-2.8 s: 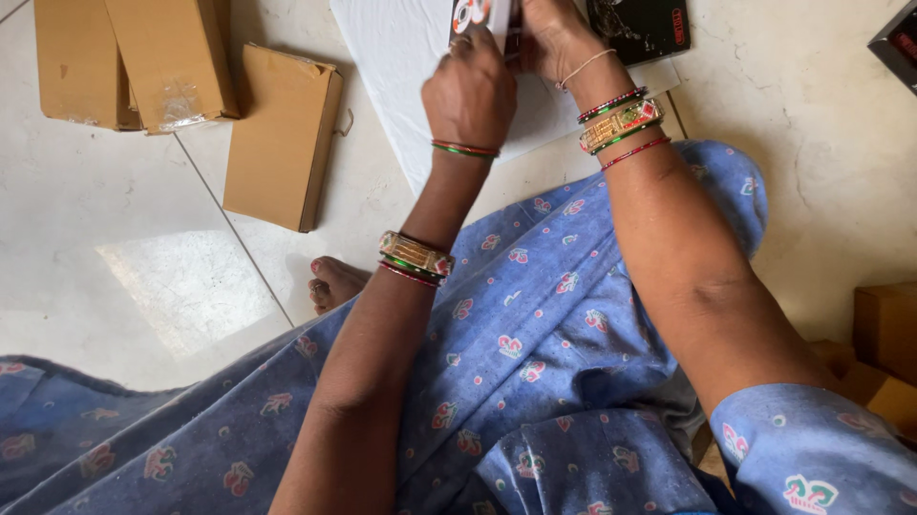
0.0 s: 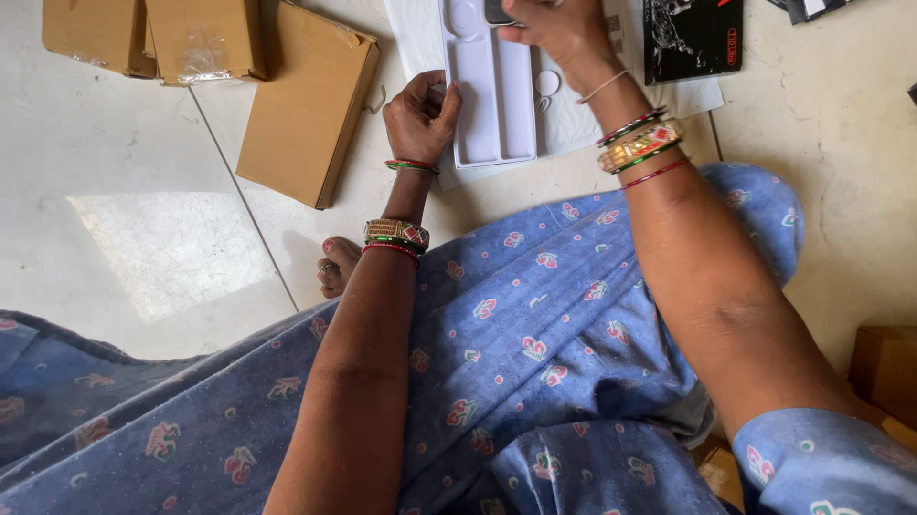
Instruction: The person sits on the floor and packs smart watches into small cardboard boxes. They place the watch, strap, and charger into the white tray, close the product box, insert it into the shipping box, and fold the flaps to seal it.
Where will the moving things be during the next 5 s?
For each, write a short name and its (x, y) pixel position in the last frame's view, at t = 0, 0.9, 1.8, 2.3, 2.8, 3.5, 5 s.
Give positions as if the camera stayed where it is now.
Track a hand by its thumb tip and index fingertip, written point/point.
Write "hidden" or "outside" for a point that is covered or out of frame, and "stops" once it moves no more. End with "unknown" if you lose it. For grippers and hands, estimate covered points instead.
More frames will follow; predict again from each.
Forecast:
white watch box tray: (489, 79) (467, 70) (477, 75) (474, 70) (440, 60) (478, 74) (479, 73)
smart watch body: (500, 10) (447, 13) stops
white charger cable: (546, 89) (546, 89) (455, 82) (443, 61) stops
orange watch strap: hidden (523, 59) (523, 59) (523, 59) (510, 99) (589, 26) (500, 73)
left hand: (456, 85)/(447, 78) (428, 72)/(427, 72) (434, 70)/(433, 68) (432, 70)/(429, 68) (397, 66)/(401, 65) (441, 75)/(436, 72) (439, 71)/(437, 71)
right hand: (517, 6)/outside (547, 12)/(562, 14) (476, 46)/(499, 48) (598, 61)/(625, 51) (529, 100)/(502, 56) outside/(603, 7) unknown

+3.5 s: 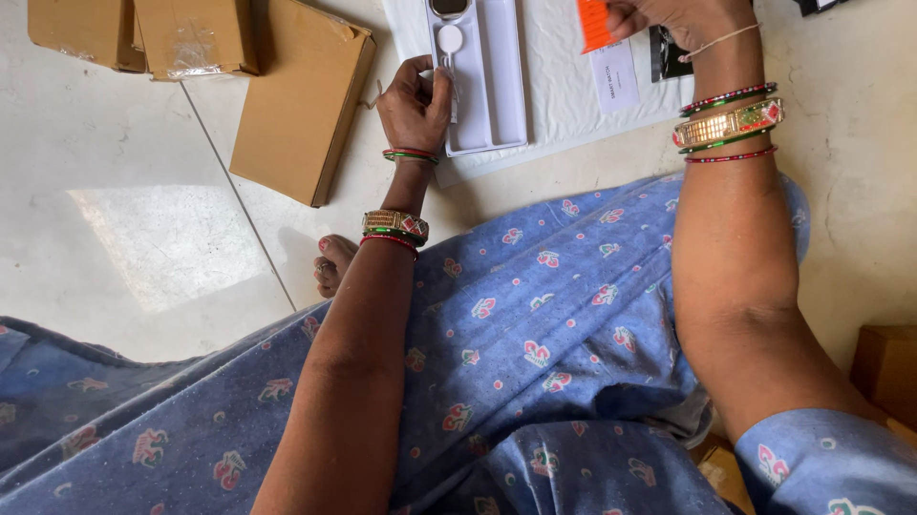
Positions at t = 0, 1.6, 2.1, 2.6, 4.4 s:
black printed watch box lid: (673, 49) (673, 49) (673, 49) (673, 49) (668, 19)
orange watch strap: (595, 20) (504, 67) stops
white paper manual: (613, 74) (613, 74) (569, 61) (543, 54) (543, 54)

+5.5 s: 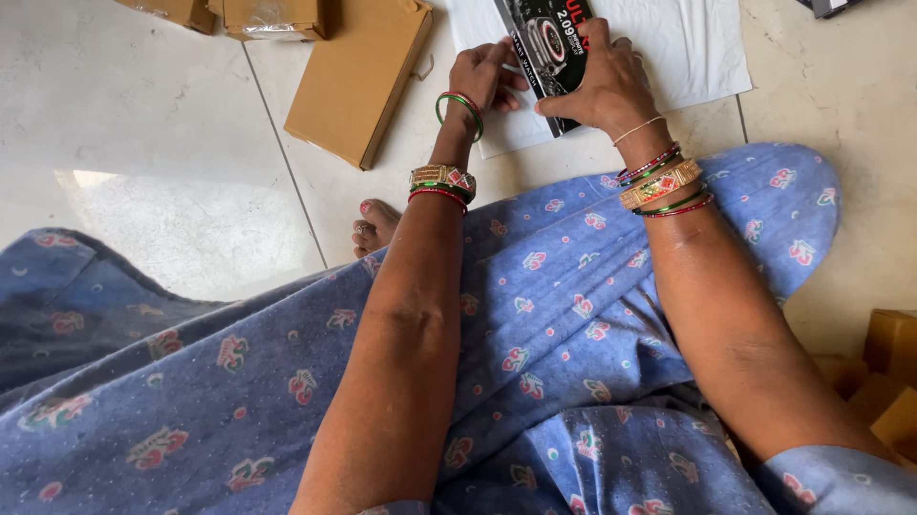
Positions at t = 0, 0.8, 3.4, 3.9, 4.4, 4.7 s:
black printed watch box lid: (552, 50) (570, 7) (653, 68) stops
brown cardboard shipping box: hidden hidden (631, 43) (591, 83) (594, 82) (578, 76)
left hand: (507, 36)/(515, 61) (537, 36)/(532, 64) (604, 9)/outside outside outside outside
right hand: (542, 109)/(586, 25) (629, 9)/outside unknown

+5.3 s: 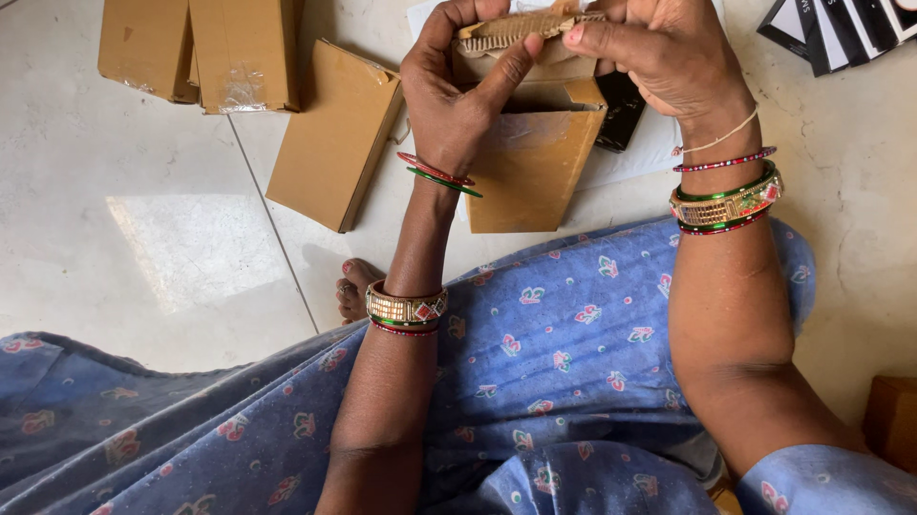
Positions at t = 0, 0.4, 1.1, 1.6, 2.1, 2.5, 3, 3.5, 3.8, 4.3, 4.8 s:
brown cardboard shipping box: (530, 146) (540, 150) (547, 150) (538, 148) (539, 148) (547, 145) (541, 151) (541, 153) (543, 154) (554, 144) (551, 146)
left hand: (532, 46)/(503, 10) (518, 40)/(509, 26) (518, 42)/(514, 28) (494, 33)/(491, 24) (504, 31)/(501, 22) (531, 47)/(513, 20) (522, 49)/(514, 28) (526, 51)/(515, 31) (520, 46)/(519, 27) (492, 54)/(512, 18) (471, 44)/(497, 50)
right hand: (574, 32)/(571, 24) (565, 29)/(594, 60) (574, 17)/(594, 33) (557, 63)/(554, 28) (569, 38)/(568, 30) (579, 17)/(599, 32) (569, 25)/(599, 64) (600, 40)/(626, 63) (600, 30)/(636, 60) (590, 31)/(636, 49) (581, 30)/(649, 49)

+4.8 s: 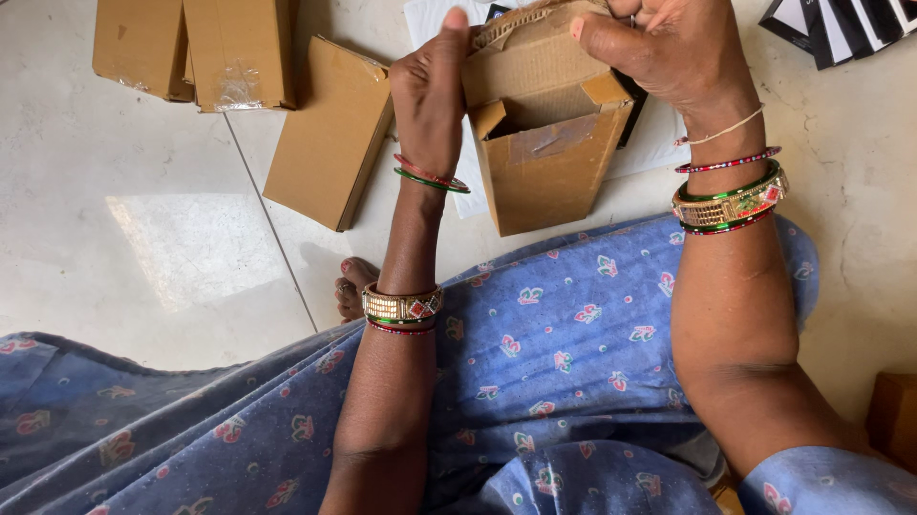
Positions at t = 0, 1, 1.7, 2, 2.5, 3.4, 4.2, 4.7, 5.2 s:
brown cardboard shipping box: (549, 143) (548, 152) (545, 157) (547, 146) (550, 161) (554, 161) (545, 161) (539, 150) (545, 139)
left hand: (465, 39)/(492, 45) (516, 52)/(519, 43) (504, 55)/(509, 31) (495, 51)/(505, 13) (513, 59)/(527, 28) (533, 59)/(531, 37) (478, 93)/(507, 25) (507, 48)/(484, 8) (488, 39)/(477, 6)
right hand: (578, 24)/(648, 43) (560, 23)/(563, 11) (554, 42)/(559, 17) (570, 32)/(557, 29) (577, 35)/(567, 23) (541, 31)/(562, 31) (562, 40)/(557, 24) (566, 38)/(578, 26) (572, 20)/(593, 24)

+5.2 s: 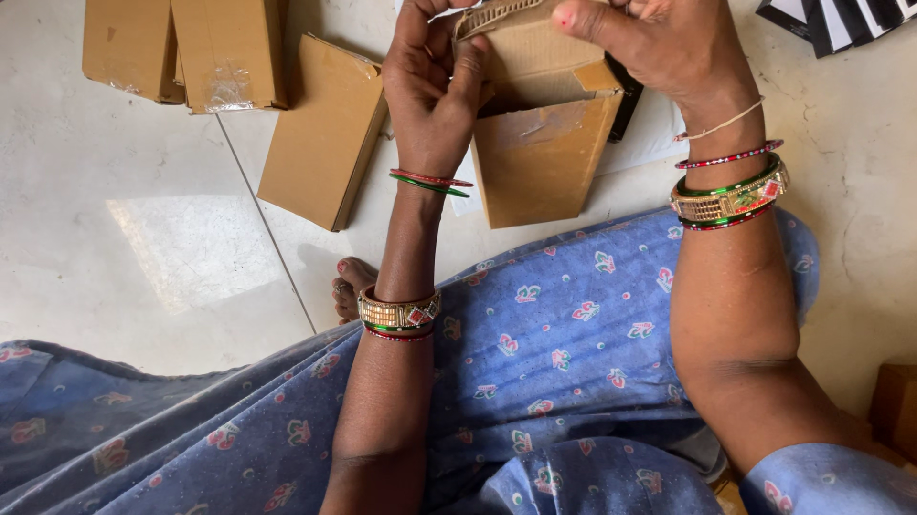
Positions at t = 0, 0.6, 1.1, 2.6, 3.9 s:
brown cardboard shipping box: (542, 136) (533, 140) (519, 113) (508, 117) (540, 122)
left hand: (482, 36)/(469, 3) (470, 24)/(469, 6) (497, 62)/(486, 74) (488, 62)/(479, 71) (504, 51)/(503, 31)
right hand: (566, 15)/(588, 19) (558, 34)/(586, 30) (548, 61)/(558, 20) (571, 3)/(556, 8) (555, 28)/(570, 31)

